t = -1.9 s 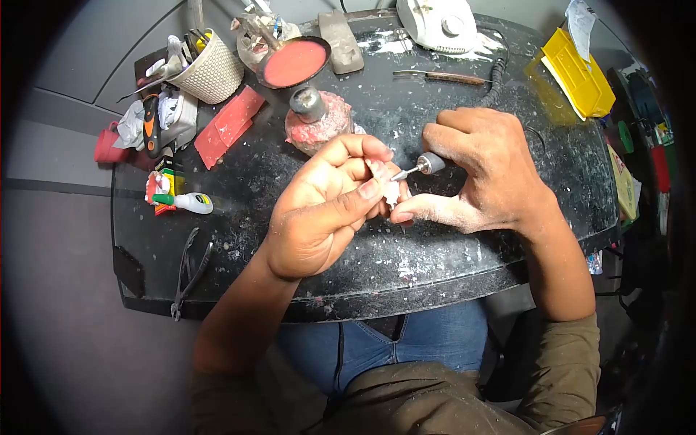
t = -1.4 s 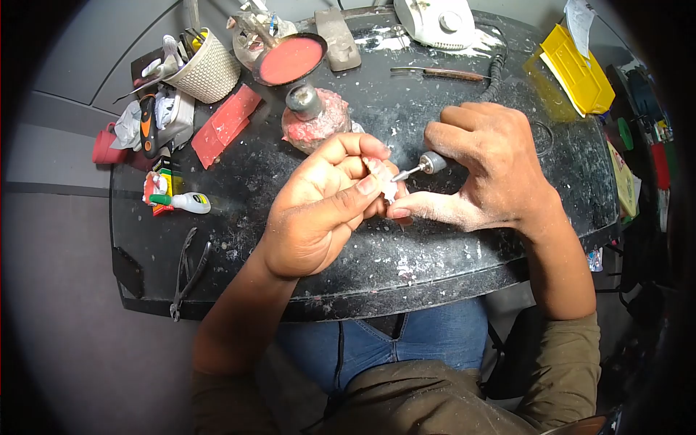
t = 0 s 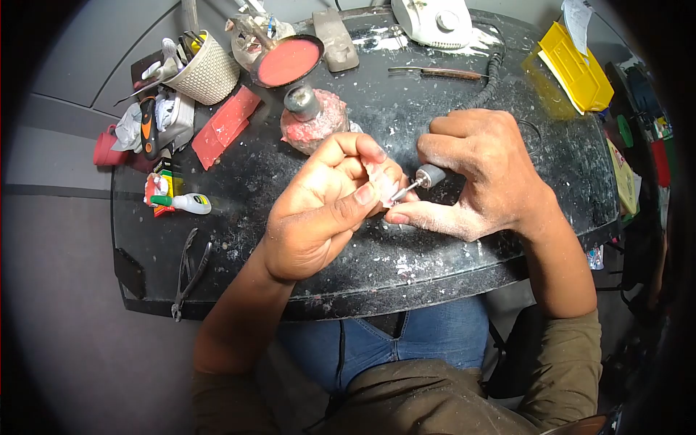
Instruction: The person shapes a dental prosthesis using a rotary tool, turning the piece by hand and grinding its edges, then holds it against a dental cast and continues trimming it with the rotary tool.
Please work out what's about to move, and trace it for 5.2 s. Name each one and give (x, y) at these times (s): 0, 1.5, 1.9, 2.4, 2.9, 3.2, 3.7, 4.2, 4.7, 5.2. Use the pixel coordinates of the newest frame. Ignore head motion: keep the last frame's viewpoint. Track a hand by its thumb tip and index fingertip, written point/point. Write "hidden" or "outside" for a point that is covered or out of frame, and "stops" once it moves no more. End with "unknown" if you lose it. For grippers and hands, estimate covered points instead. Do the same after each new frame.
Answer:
pink partial denture: (384, 185) (359, 159) (359, 159) (360, 160) stops
gray rotary tool handpiece: (433, 175) (424, 158) (423, 159) (423, 160) (430, 155) (427, 160) stops
left hand: (365, 192)/(380, 148) (366, 176)/(345, 144) (368, 176)/(344, 145) (367, 179)/(349, 146) (363, 177)/(340, 144) (366, 177)/(341, 144) (367, 178)/(345, 144) (367, 178)/(345, 146) (364, 180)/(338, 144) (364, 180)/(338, 144)
right hand: (397, 215)/(454, 172) (375, 186)/(440, 182) (375, 187)/(439, 183) (375, 187)/(440, 185) (375, 186)/(442, 182) (377, 189)/(442, 186) (375, 188)/(439, 185) (375, 189)/(436, 188) (372, 194)/(432, 189) (368, 193)/(435, 192)

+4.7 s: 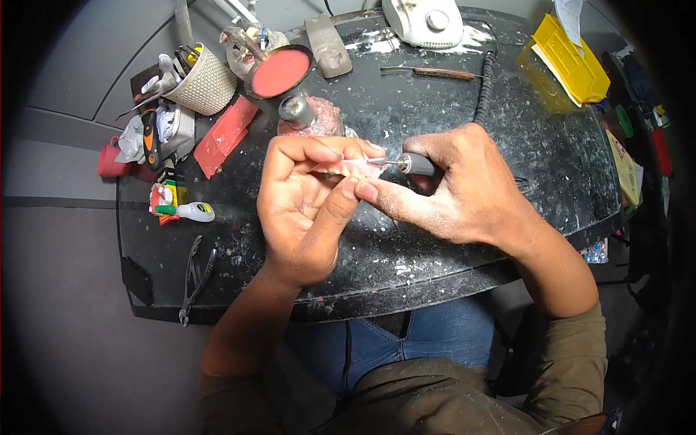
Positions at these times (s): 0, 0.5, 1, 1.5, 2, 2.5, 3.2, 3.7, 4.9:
pink partial denture: (356, 169) (355, 168) (354, 170) (355, 172) (356, 172) (356, 173) (356, 172) (361, 195) (380, 203)
gray rotary tool handpiece: (420, 164) (419, 164) (420, 166) (420, 168) (421, 168) (421, 169) (422, 173) (428, 182) (421, 184)
left hand: (356, 185)/(330, 151) (356, 185)/(330, 151) (359, 186)/(329, 153) (361, 185)/(330, 153) (359, 189)/(332, 154) (360, 188)/(334, 155) (360, 190)/(334, 154) (352, 214)/(356, 171) (358, 184)/(354, 153)
right hand: (365, 198)/(427, 191) (360, 197)/(429, 193) (365, 199)/(432, 194) (368, 199)/(432, 193) (371, 199)/(425, 194) (366, 203)/(427, 197) (366, 208)/(430, 197) (375, 226)/(429, 197) (388, 225)/(441, 188)

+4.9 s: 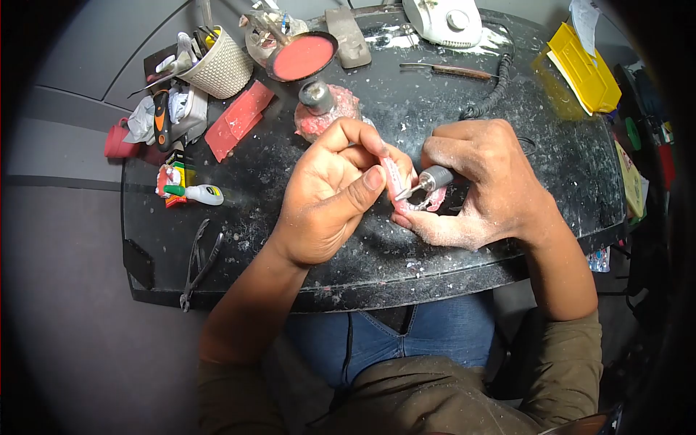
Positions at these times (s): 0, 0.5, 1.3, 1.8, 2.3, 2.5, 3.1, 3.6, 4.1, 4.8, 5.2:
pink partial denture: (399, 191) (389, 173) (374, 145) (381, 147) (382, 147) (377, 141) (377, 139) (392, 159) (391, 165) stops
gray rotary tool handpiece: (438, 176) (438, 177) (446, 141) (443, 150) (444, 149) (446, 141) (438, 146) (444, 146) (439, 156) stops
right hand: (404, 215)/(458, 181) (416, 218)/(445, 181) (380, 169)/(455, 169) (388, 169)/(460, 175) (391, 170)/(461, 176) (383, 167)/(457, 168) (387, 176)/(455, 174) (392, 182)/(459, 173) (389, 185)/(460, 181) (389, 190)/(460, 182) (393, 191)/(467, 181)

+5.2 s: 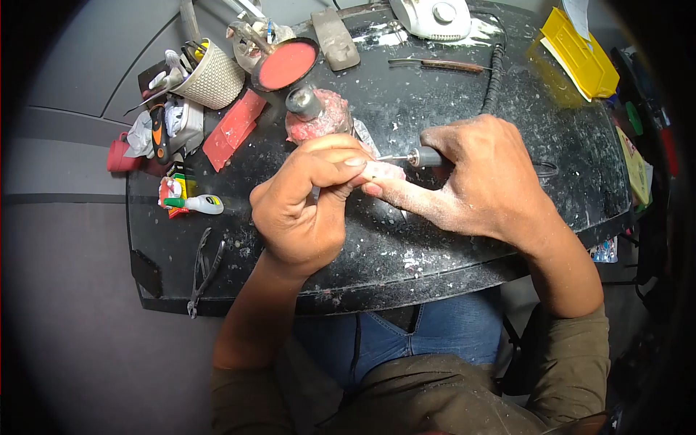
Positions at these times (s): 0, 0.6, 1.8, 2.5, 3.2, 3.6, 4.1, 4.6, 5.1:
pink partial denture: (382, 172) (402, 198) (399, 212) (417, 222) (421, 219) (419, 215) (417, 211) (411, 207) (406, 199)
gray rotary tool handpiece: (430, 157) (438, 163) (441, 186) (447, 186) (452, 186) (451, 179) stops
left hand: (358, 170)/(351, 169) (380, 189)/(359, 169) (383, 197)/(374, 178) (383, 210)/(374, 191) (379, 211)/(373, 194) (376, 207)/(373, 193) (375, 203)/(373, 192) (374, 197)/(376, 189) (366, 190)/(372, 182)
right hand: (384, 192)/(460, 178) (402, 229)/(459, 175) (407, 248)/(459, 191) (414, 254)/(442, 200) (417, 253)/(442, 200) (420, 255)/(447, 196) (409, 260)/(456, 197) (412, 254)/(458, 191) (413, 250)/(462, 185)

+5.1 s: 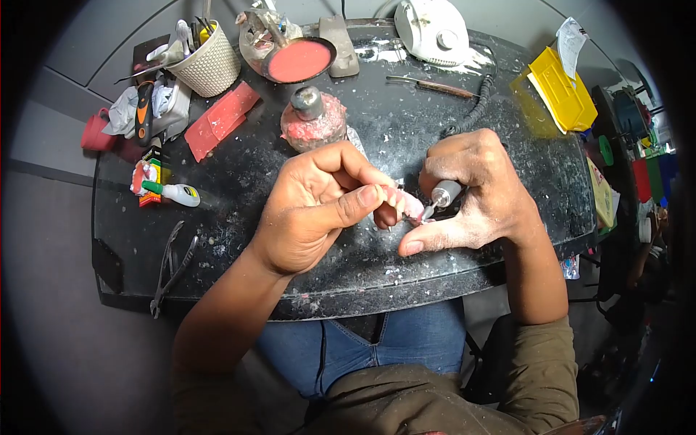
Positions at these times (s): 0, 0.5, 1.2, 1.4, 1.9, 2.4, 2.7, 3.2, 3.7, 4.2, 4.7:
pink partial denture: (408, 204) (408, 220) (407, 224) (407, 224) (378, 160) (386, 169) (387, 173) stops
gray rotary tool handpiece: (447, 192) (437, 192) (434, 195) (436, 197) (451, 149) (434, 161) stops
left hand: (372, 192)/(374, 186) (388, 200)/(387, 194) (387, 210)/(393, 201) (387, 210)/(392, 200) (365, 165)/(363, 153) (362, 172)/(360, 157) (364, 173)/(363, 159) (367, 175)/(365, 159) (364, 174)/(365, 160) (365, 171)/(367, 165) (366, 180)/(365, 164)
right hand: (404, 254)/(451, 198) (399, 254)/(458, 199) (399, 245)/(456, 200) (401, 246)/(455, 202) (394, 188)/(464, 173) (390, 189)/(450, 181) (394, 193)/(445, 181) (392, 196)/(442, 181) (396, 196)/(441, 182) stops

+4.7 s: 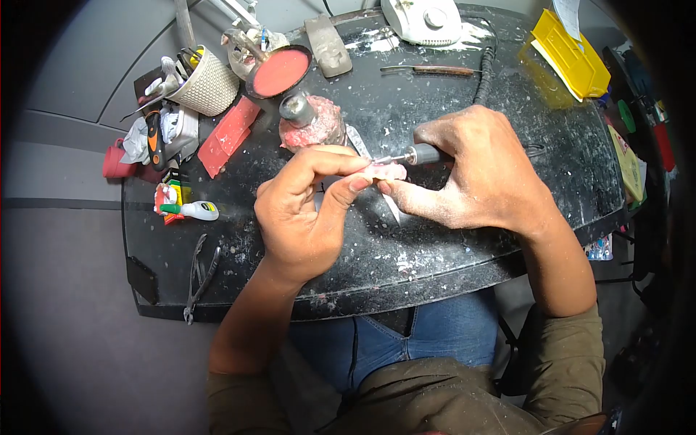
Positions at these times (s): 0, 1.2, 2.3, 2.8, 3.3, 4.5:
pink partial denture: (385, 172) (351, 141) (389, 149) (354, 146) (180, 208) hidden
gray rotary tool handpiece: (427, 153) (413, 147) (456, 136) (459, 80) (455, 87) hidden
left hand: (361, 180)/(356, 165) (356, 168)/(339, 177) (357, 184)/(357, 182) (333, 141)/(329, 129) (147, 196)/(175, 184) unknown
right hand: (398, 190)/(448, 171) (359, 206)/(430, 174) (417, 158)/(388, 154) (452, 95)/(456, 81) (433, 90)/(446, 61) unknown

